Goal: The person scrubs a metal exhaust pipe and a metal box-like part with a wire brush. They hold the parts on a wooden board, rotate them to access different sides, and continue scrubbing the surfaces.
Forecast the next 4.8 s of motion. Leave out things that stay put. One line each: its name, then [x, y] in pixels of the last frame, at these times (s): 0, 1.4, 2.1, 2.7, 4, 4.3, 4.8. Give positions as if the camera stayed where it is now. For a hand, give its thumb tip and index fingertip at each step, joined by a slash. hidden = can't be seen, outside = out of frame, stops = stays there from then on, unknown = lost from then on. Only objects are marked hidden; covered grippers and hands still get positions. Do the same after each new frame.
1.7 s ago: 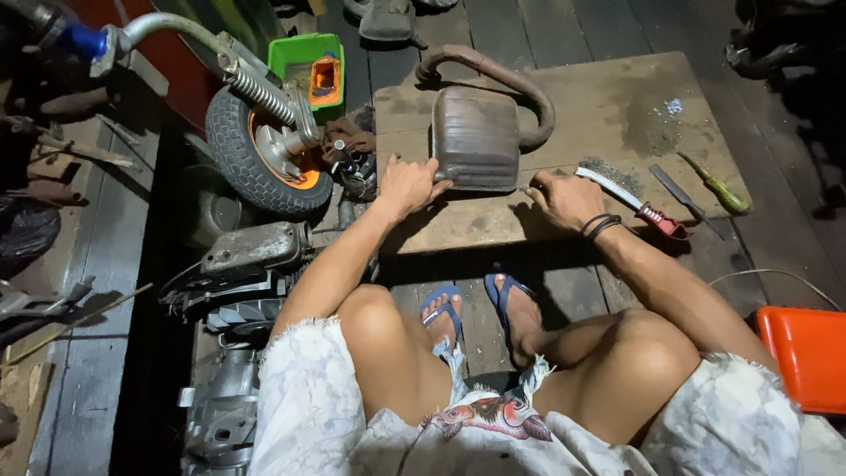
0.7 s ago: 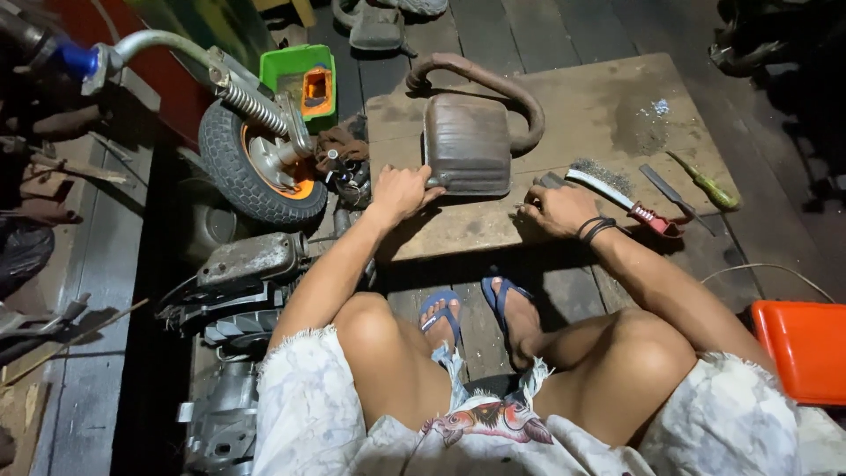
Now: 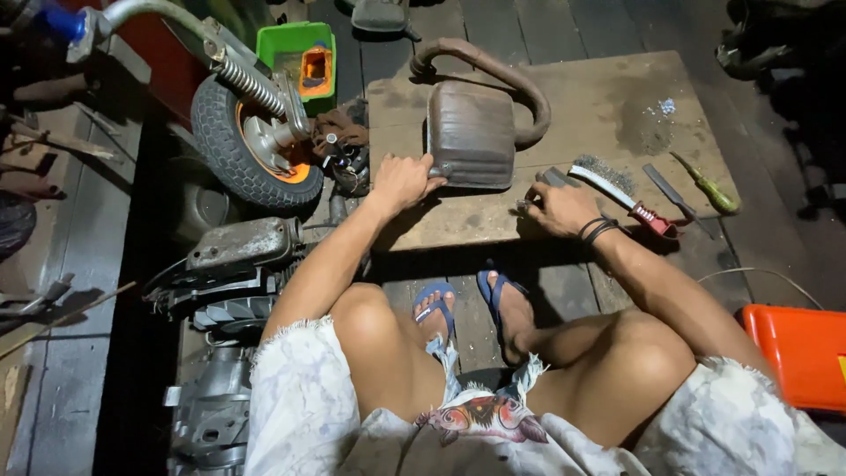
small steel wool wad: [526, 205] [526, 197] [525, 197] [530, 198] [533, 194] [505, 179] [451, 164]
right hand: [531, 209]/[536, 201] [533, 198]/[537, 194] [533, 200]/[537, 193] [532, 199]/[537, 198] [532, 195]/[536, 195] [510, 182]/[518, 180] [461, 167]/[467, 161]

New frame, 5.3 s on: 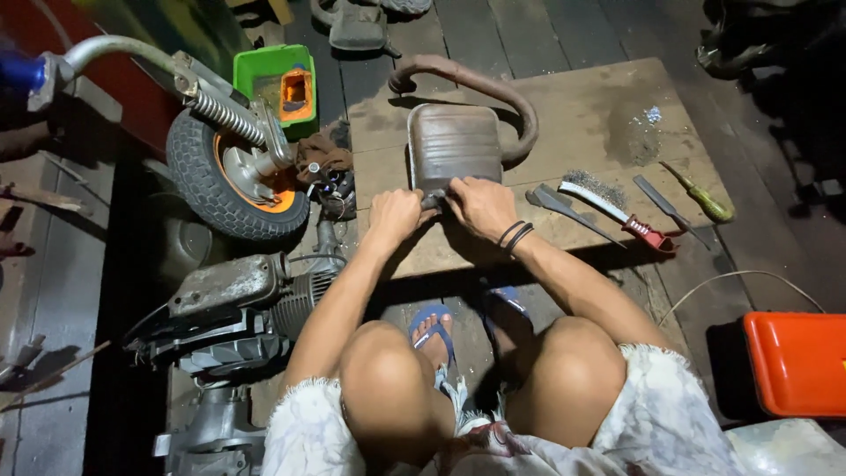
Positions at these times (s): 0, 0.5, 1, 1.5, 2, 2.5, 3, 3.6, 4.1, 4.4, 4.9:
right hand: [450, 203]/[457, 195] [448, 201]/[450, 188] [459, 200]/[459, 189] [453, 203]/[453, 190] [458, 197]/[460, 183] [471, 210]/[467, 190] [456, 205]/[458, 193] [460, 190]/[465, 188] [452, 188]/[453, 188] [456, 180]/[461, 184] [465, 200]/[471, 192]

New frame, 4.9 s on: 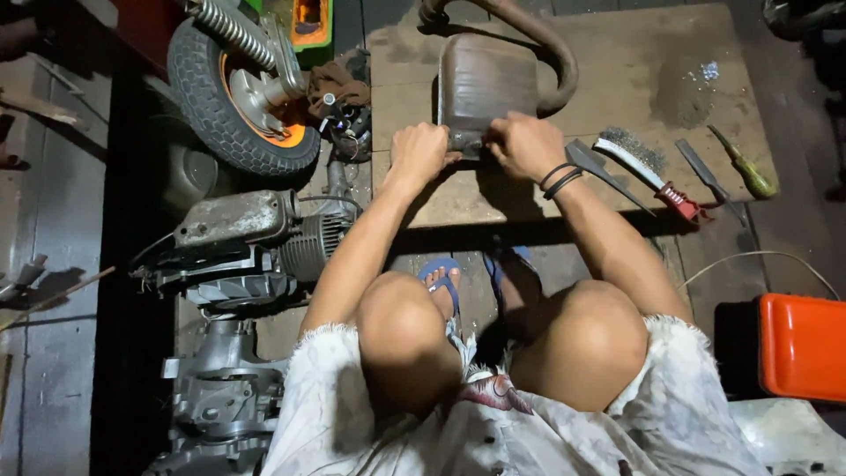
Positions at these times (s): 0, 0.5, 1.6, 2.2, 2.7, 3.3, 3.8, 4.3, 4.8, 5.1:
right hand: [493, 147]/[501, 139] [494, 163]/[499, 151] [490, 167]/[493, 153] [488, 163]/[494, 151] [493, 153]/[500, 145] [488, 144]/[492, 148] [500, 142]/[494, 142] [492, 145]/[499, 144] [486, 164]/[496, 156] [485, 168]/[494, 159]

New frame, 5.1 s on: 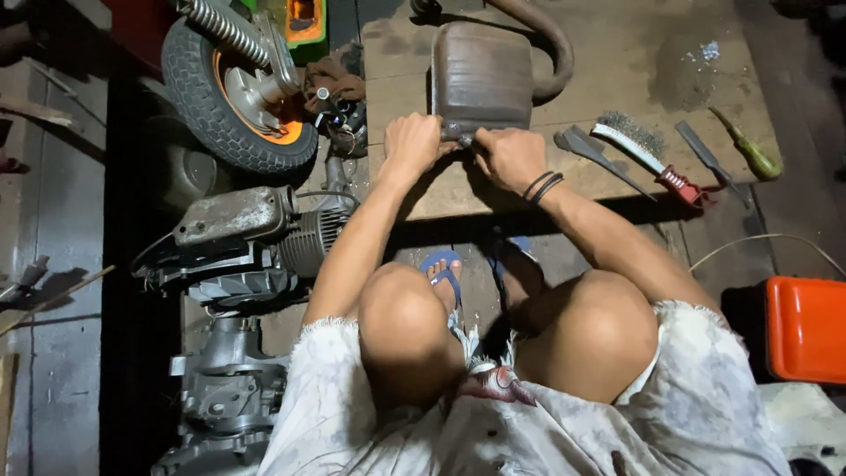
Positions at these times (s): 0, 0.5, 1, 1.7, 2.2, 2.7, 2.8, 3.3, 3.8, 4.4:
small steel wool wad: [467, 140] [470, 137] [467, 137] [472, 131] [467, 136] [479, 134] [482, 133] [494, 131] stops
right hand: [479, 157]/[487, 148] [480, 150]/[486, 143] [482, 149]/[486, 140] [484, 139]/[489, 130] [480, 142]/[478, 135] [524, 124]/[529, 136] [547, 123]/[552, 134] [502, 125]/[513, 138] [524, 125]/[534, 137] [505, 135]/[516, 129]

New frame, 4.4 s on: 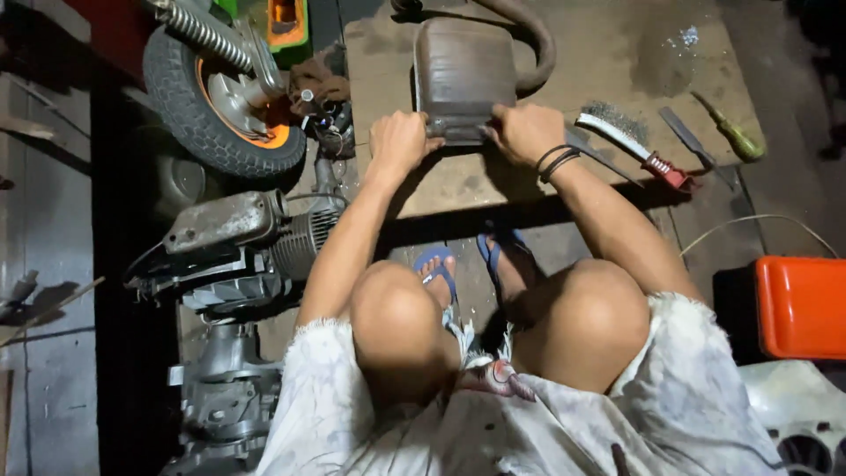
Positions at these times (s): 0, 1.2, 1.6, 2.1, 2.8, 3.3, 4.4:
rusty exhaust muffler with curved pipe: [467, 69] [468, 71] [467, 68] [464, 70] [468, 68] [485, 88] [490, 100]
small steel wool wad: [486, 127] [511, 119] [524, 115] [548, 73] [522, 112] [541, 104] [549, 143]
left hand: [436, 147]/[423, 127] [438, 145]/[422, 128] [436, 145]/[423, 127] [430, 143]/[420, 121] [431, 139]/[416, 125] [490, 178]/[472, 159] [406, 38]/[395, 14]
right hand: [491, 131]/[502, 124] [518, 124]/[526, 118] [529, 121]/[535, 114] [547, 75]/[564, 64] [530, 122]/[539, 105] [548, 114]/[555, 108] [542, 140]/[536, 154]

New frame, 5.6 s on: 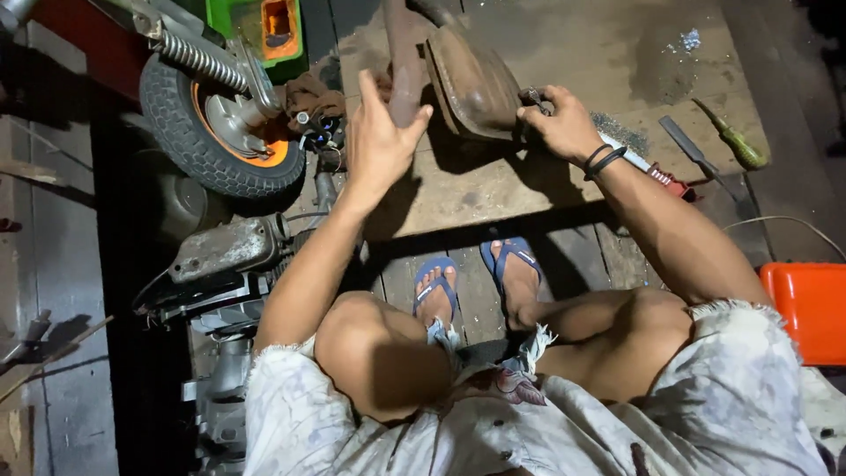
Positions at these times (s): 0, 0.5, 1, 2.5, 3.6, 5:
rusty exhaust muffler with curved pipe: [468, 82] [454, 98] [451, 101] [456, 101] [476, 82] [488, 84]
small steel wool wad: [539, 107] [529, 102] [496, 124] [482, 149] [533, 104] [565, 79]
left hand: [432, 109]/[386, 74] [399, 133]/[357, 102] [391, 154]/[356, 133] [393, 157]/[363, 137] [457, 109]/[413, 70] [471, 100]/[408, 86]
right hand: [520, 108]/[540, 89] [535, 104]/[532, 86] [506, 122]/[516, 114] [487, 148]/[496, 140] [544, 97]/[556, 104] [563, 89]/[585, 98]

